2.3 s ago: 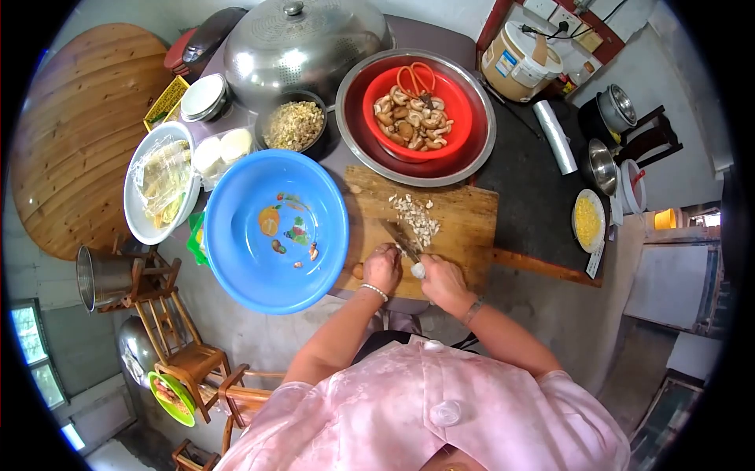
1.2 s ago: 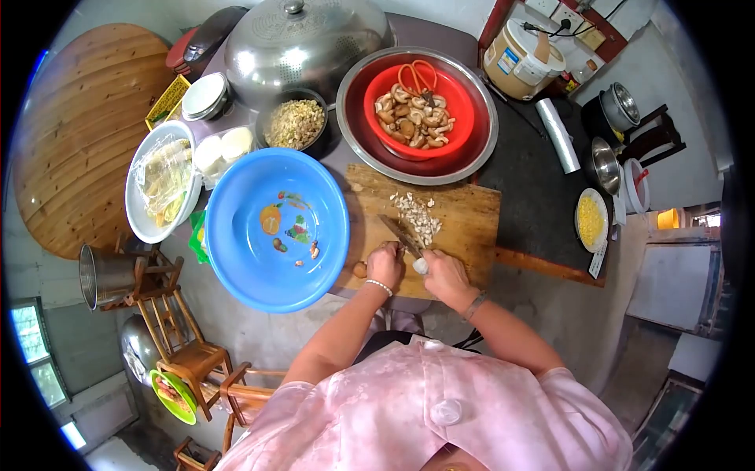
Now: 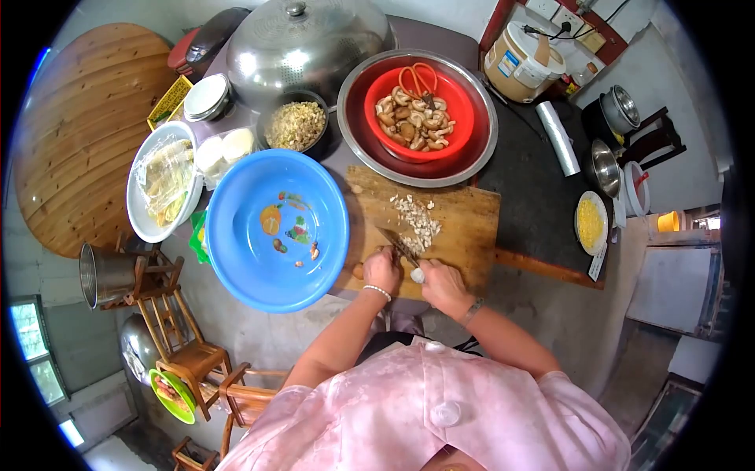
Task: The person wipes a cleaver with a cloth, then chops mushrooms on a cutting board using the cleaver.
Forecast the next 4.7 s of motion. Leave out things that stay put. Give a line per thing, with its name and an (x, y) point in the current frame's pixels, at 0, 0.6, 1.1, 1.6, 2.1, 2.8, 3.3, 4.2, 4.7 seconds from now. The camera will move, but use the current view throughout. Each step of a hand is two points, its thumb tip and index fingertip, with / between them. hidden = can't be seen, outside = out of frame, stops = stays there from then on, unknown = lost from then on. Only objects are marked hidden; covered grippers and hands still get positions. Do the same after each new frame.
cleaver with cloth-wrapped handle: (401, 247) (402, 249) (406, 246) (418, 233) (402, 235) (422, 240) (427, 242) (413, 241) (404, 243)
brown mushroom cap: (359, 271) (359, 271) (359, 271) (364, 268) (387, 247) (384, 246) (388, 252) (397, 251) (395, 251)
left hand: (397, 254)/(394, 254) (393, 257)/(391, 253) (393, 261)/(390, 256) (379, 272)/(372, 259) (394, 252)/(386, 241) (396, 246)/(386, 242) (340, 213)/(337, 210) (393, 250)/(391, 244) (393, 252)/(391, 250)
right hand: (428, 279)/(423, 270) (428, 281)/(424, 272) (431, 279)/(428, 269) (440, 265)/(439, 256) (433, 268)/(429, 259) (449, 276)/(446, 264) (450, 276)/(450, 266) (440, 275)/(437, 266) (431, 275)/(429, 266)

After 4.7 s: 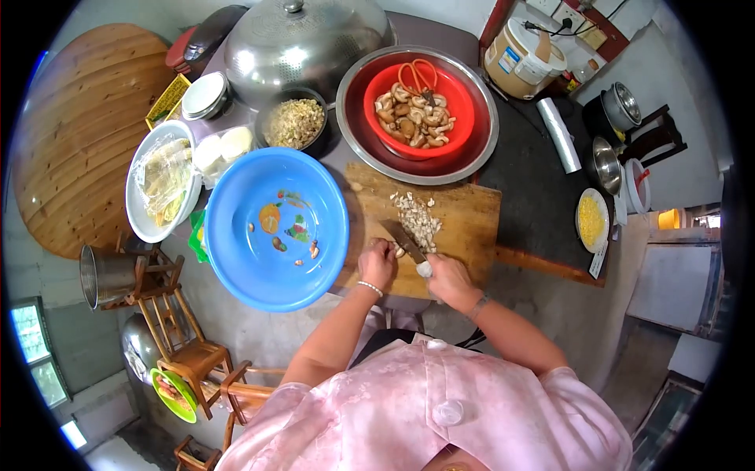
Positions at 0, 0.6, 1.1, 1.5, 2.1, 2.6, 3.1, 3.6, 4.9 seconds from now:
cleaver with cloth-wrapped handle: (405, 241) (401, 242) (403, 238) (389, 245) (373, 253) (403, 220) (397, 234) (413, 232) (393, 244)
brown mushroom cap: (395, 250) (394, 250) (396, 253) (385, 259) (374, 257) (383, 243) (383, 243) (390, 243) (388, 247)
left hand: (393, 250)/(392, 248) (392, 250)/(391, 250) (392, 256)/(392, 249) (384, 259)/(381, 254) (375, 257)/(370, 259) (361, 264)/(356, 265) (328, 234)/(328, 218) (391, 245)/(390, 237) (385, 248)/(381, 249)
right hand: (432, 273)/(430, 265) (431, 277)/(427, 269) (431, 273)/(429, 266) (420, 278)/(417, 271) (405, 281)/(401, 274) (429, 262)/(428, 252) (422, 268)/(422, 260) (433, 266)/(433, 257) (424, 272)/(422, 267)

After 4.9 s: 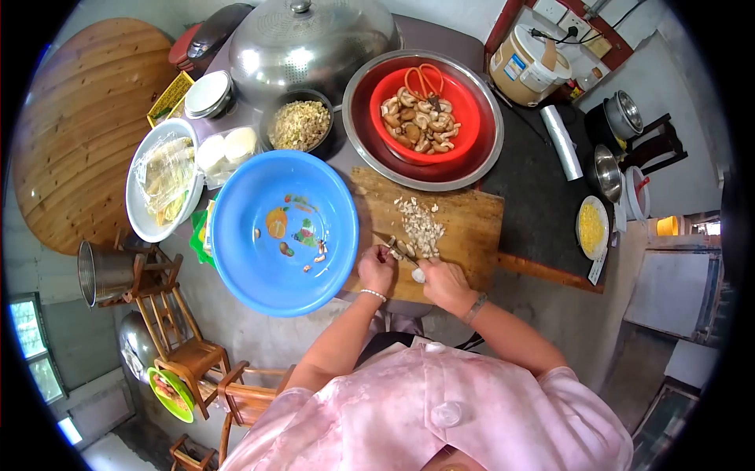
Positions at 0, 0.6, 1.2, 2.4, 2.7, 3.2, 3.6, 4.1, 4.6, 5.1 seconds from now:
cleaver with cloth-wrapped handle: (398, 250) (394, 255) (422, 240) (411, 235) (405, 236) (402, 237) stops
left hand: (388, 252)/(385, 254) (389, 255)/(386, 254) (398, 262)/(401, 253) (398, 248)/(397, 237) (399, 253)/(399, 244) stops
right hand: (428, 278)/(425, 272) (426, 284)/(421, 277) (444, 276)/(444, 270) (434, 269)/(432, 260) (430, 273)/(427, 263) stops

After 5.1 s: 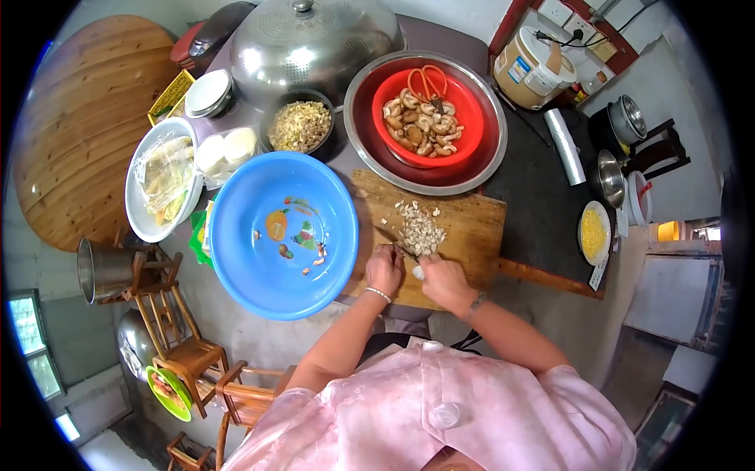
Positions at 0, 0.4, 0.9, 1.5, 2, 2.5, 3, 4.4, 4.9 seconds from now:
cleaver with cloth-wrapped handle: (398, 244) (398, 246) (400, 249) (402, 253) (419, 207) (427, 227) (439, 234) (406, 238) (402, 241)
brown and white mushroom piece: hidden hidden hidden hidden hidden hidden (426, 131) (396, 253) (392, 253)
pile of diced mushrooms: (420, 228) (420, 228) (420, 228) (420, 228) (422, 237) (425, 249) (429, 240) stops
left hand: (399, 255)/(396, 253) (398, 256)/(394, 255) (396, 258)/(393, 259) (395, 256)/(393, 259) (390, 226)/(382, 205) (394, 256)/(397, 244) (420, 144)/(417, 136) (393, 259)/(389, 255) (385, 259)/(378, 261)
right hand: (428, 276)/(426, 269) (427, 278)/(425, 271) (430, 282)/(428, 276) (433, 283)/(429, 277) (453, 234)/(445, 219) (463, 251)/(455, 236) (470, 260)/(463, 244) (434, 277)/(432, 265) (429, 279)/(427, 266)

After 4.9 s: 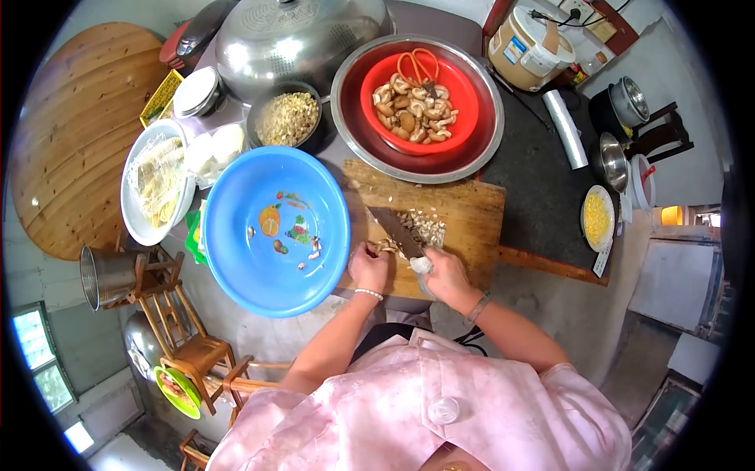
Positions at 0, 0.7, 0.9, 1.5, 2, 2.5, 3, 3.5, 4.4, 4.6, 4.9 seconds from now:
cleaver with cloth-wrapped handle: (396, 233) (391, 240) (384, 244) (381, 245) (421, 221) (409, 230) (414, 231) (411, 230) (401, 239) stops
brown and white mushroom piece: (386, 246) (385, 250) (380, 251) (381, 257) (391, 242) (398, 252) stops
left hand: (381, 251)/(374, 253) (390, 254)/(385, 259) (388, 253)/(383, 255) (389, 259)/(385, 258) (398, 244)/(388, 241) (373, 245)/(370, 242) (322, 225)/(321, 221) (403, 252)/(398, 245) (402, 251)/(396, 247) stops
right hand: (426, 271)/(423, 258) (423, 273)/(418, 262) (416, 277)/(414, 268) (412, 274)/(412, 270) (442, 262)/(439, 251) (437, 269)/(434, 256) (435, 266)/(435, 255) (436, 267)/(434, 255) (430, 273)/(426, 264) (427, 272)/(423, 265) (430, 277)/(429, 269)

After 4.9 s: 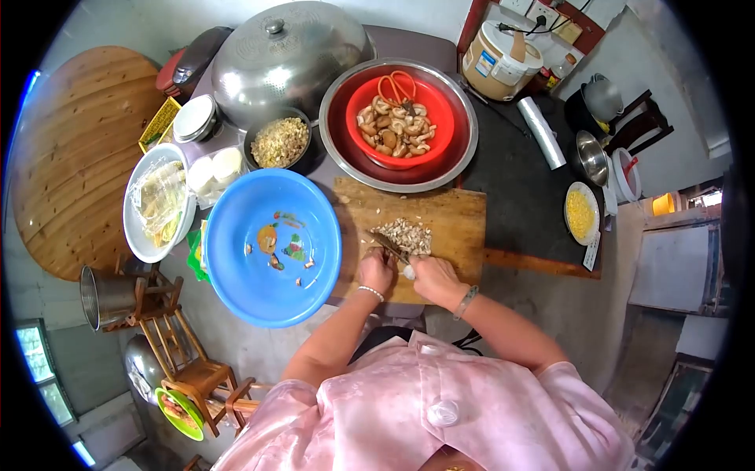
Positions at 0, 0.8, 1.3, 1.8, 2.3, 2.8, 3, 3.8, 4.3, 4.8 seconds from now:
cleaver with cloth-wrapped handle: (388, 247) (392, 250) (401, 240) (390, 245) (389, 246) (389, 244) (385, 248) (382, 251) (372, 239) (427, 232)
left hand: (392, 259)/(386, 259) (385, 261)/(384, 258) (388, 258)/(388, 249) (390, 255)/(385, 254) (387, 258)/(385, 257) (388, 256)/(383, 254) (386, 258)/(381, 256) (381, 262)/(378, 263) (357, 268)/(356, 266) (388, 209)/(382, 193)
right hand: (419, 277)/(416, 270) (423, 279)/(420, 272) (430, 273)/(427, 264) (419, 274)/(416, 267) (419, 276)/(417, 270) (419, 275)/(417, 269) (415, 279)/(413, 274) (411, 280)/(409, 275) (386, 274)/(387, 265) (441, 273)/(442, 263)

